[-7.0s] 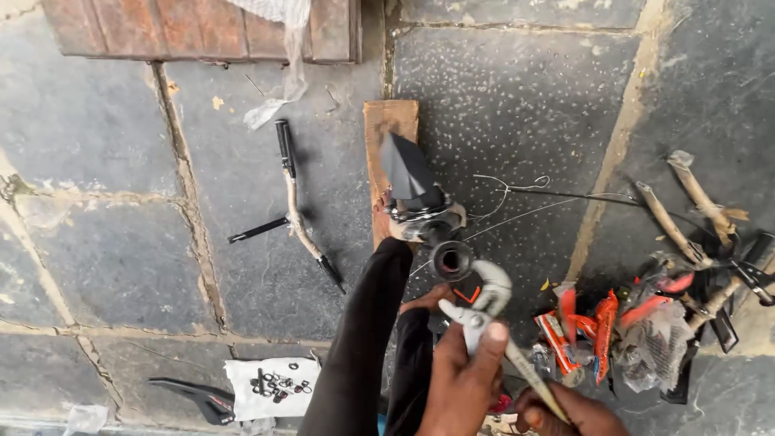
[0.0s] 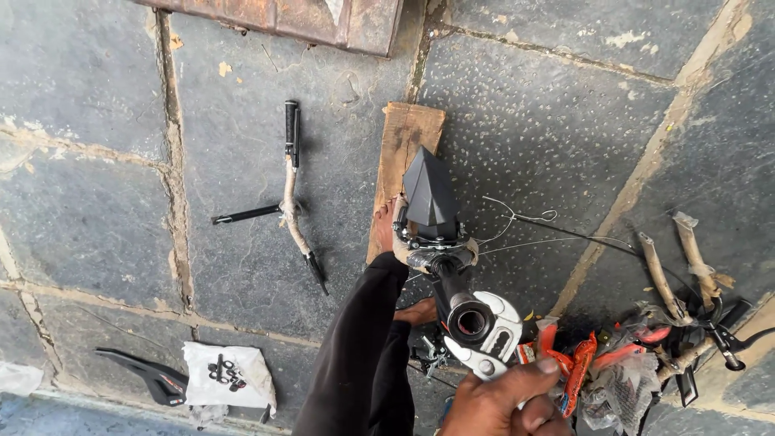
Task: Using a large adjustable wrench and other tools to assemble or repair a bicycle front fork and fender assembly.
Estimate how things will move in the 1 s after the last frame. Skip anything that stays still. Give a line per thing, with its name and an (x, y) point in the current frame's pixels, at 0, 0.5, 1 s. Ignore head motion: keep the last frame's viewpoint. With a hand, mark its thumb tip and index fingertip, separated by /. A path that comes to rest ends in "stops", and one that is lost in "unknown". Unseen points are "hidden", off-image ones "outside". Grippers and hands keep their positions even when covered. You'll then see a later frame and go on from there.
large silver adjustable wrench: (499, 361) (459, 375) (503, 364)
left hand: (540, 371)/(542, 359) (499, 377)/(474, 411) (502, 333)/(535, 389)

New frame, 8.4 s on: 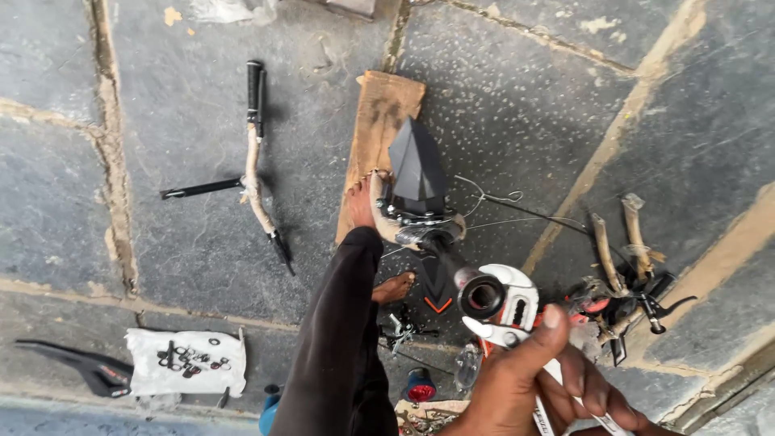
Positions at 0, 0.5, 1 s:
large silver adjustable wrench: (530, 344) (509, 354) (513, 363)

